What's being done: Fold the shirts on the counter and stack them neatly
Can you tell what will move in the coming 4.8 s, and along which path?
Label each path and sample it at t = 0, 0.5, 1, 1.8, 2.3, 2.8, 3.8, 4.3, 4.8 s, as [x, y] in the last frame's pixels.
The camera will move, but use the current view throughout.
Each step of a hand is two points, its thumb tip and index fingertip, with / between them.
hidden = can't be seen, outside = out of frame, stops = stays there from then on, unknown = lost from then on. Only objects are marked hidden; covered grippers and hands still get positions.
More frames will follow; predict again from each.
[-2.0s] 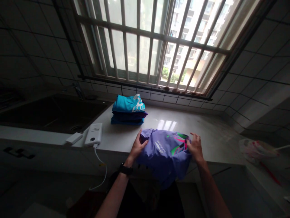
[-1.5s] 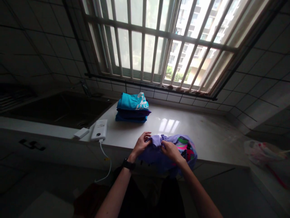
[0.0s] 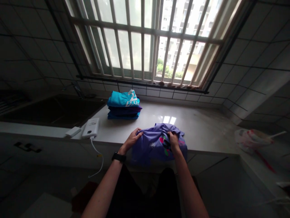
lavender printed T-shirt: [159, 145] [159, 147] [160, 147] [160, 145] [160, 147] [154, 161] [156, 140] [157, 136] [158, 136]
left hand: [143, 133]/[142, 133] [146, 133]/[144, 133] [146, 134]/[144, 134] [147, 133]/[145, 134] [141, 130]/[141, 132] [143, 132]/[141, 134] [149, 128]/[149, 122] [146, 123]/[145, 118] [146, 123]/[145, 117]

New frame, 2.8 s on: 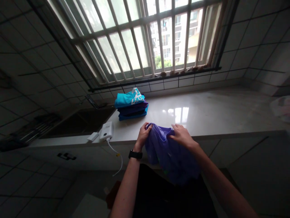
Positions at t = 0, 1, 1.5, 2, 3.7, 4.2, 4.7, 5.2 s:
lavender printed T-shirt: [171, 153] [169, 132] [170, 128] [171, 128] [169, 129] stops
left hand: [153, 125]/[152, 127] [160, 121]/[159, 116] [156, 117]/[154, 112] [156, 117]/[154, 112] [132, 128]/[128, 129] [130, 124]/[130, 125] [155, 119]/[156, 115] [154, 133]/[157, 128]
right hand: [168, 134]/[169, 129] [176, 117]/[180, 112] [187, 113]/[186, 110] [203, 106]/[205, 109] [179, 115]/[180, 111] [179, 115]/[180, 110] [179, 115]/[180, 110] [179, 121]/[181, 115]

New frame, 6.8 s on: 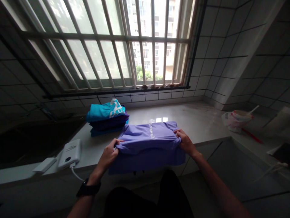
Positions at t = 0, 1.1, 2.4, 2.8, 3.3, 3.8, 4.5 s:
lavender printed T-shirt: [149, 144] [152, 136] [149, 134] [151, 135] [149, 142] [150, 131] [148, 138]
left hand: [119, 147]/[120, 146] [137, 140]/[136, 136] [150, 156]/[146, 145] [126, 159]/[135, 147] [115, 156]/[120, 151] [136, 138]/[136, 133] [135, 158]/[140, 144]
right hand: [177, 140]/[175, 140] [169, 124]/[166, 122] [171, 123]/[168, 119] [153, 162]/[151, 147] [173, 155]/[164, 151] [157, 138]/[155, 132] [159, 152]/[150, 143]

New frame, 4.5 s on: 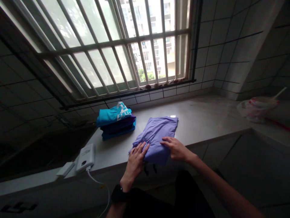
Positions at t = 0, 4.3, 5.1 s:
lavender printed T-shirt: [156, 137] [199, 96] [202, 95]
stack of folded turquoise and dark blue shirts: [116, 121] [195, 109] [196, 107]
left hand: [146, 159]/[149, 144] [184, 102]/[184, 107] [161, 131]/[159, 130]
right hand: [169, 151]/[159, 142] [170, 129]/[168, 130] [173, 129]/[170, 131]

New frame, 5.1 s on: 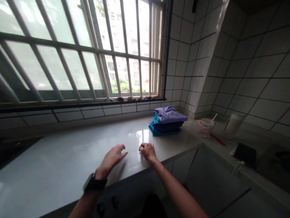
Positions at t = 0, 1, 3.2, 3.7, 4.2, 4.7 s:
lavender printed T-shirt: [169, 114] [169, 114] [168, 107] [142, 92] [108, 152] [114, 156]
left hand: [128, 152]/[127, 150] [118, 158]/[119, 157] [119, 158]/[121, 157] [119, 157]/[120, 155] [111, 154]/[113, 156] [111, 157]/[112, 154]
right hand: [141, 148]/[139, 150] [146, 128]/[148, 125] [168, 110]/[167, 108] [146, 100]/[139, 95] [116, 153]/[113, 148] [124, 152]/[123, 143]

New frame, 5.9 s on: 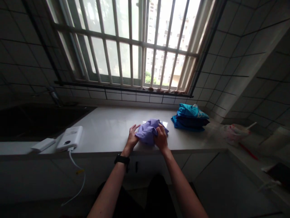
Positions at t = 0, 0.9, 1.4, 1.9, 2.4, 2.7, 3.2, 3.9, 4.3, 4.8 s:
lavender printed T-shirt: [150, 131] [153, 134] [153, 135] [149, 135] [143, 128] [143, 128] [145, 129] [149, 132] [150, 131] [154, 131]
left hand: [144, 133]/[141, 126] [152, 145]/[150, 144] [149, 143]/[150, 132] [144, 135]/[146, 135] [142, 128]/[143, 125] [144, 130]/[144, 127] [132, 124]/[139, 125] [142, 137]/[142, 125] [146, 135]/[145, 132] [141, 129]/[140, 131]
right hand: [154, 134]/[153, 131] [160, 132]/[155, 126] [157, 132]/[154, 132] [158, 131]/[153, 130] [148, 136]/[149, 129] [156, 131]/[152, 131] [162, 129]/[160, 121] [149, 138]/[147, 129] [155, 129]/[152, 130] [169, 128]/[166, 127]

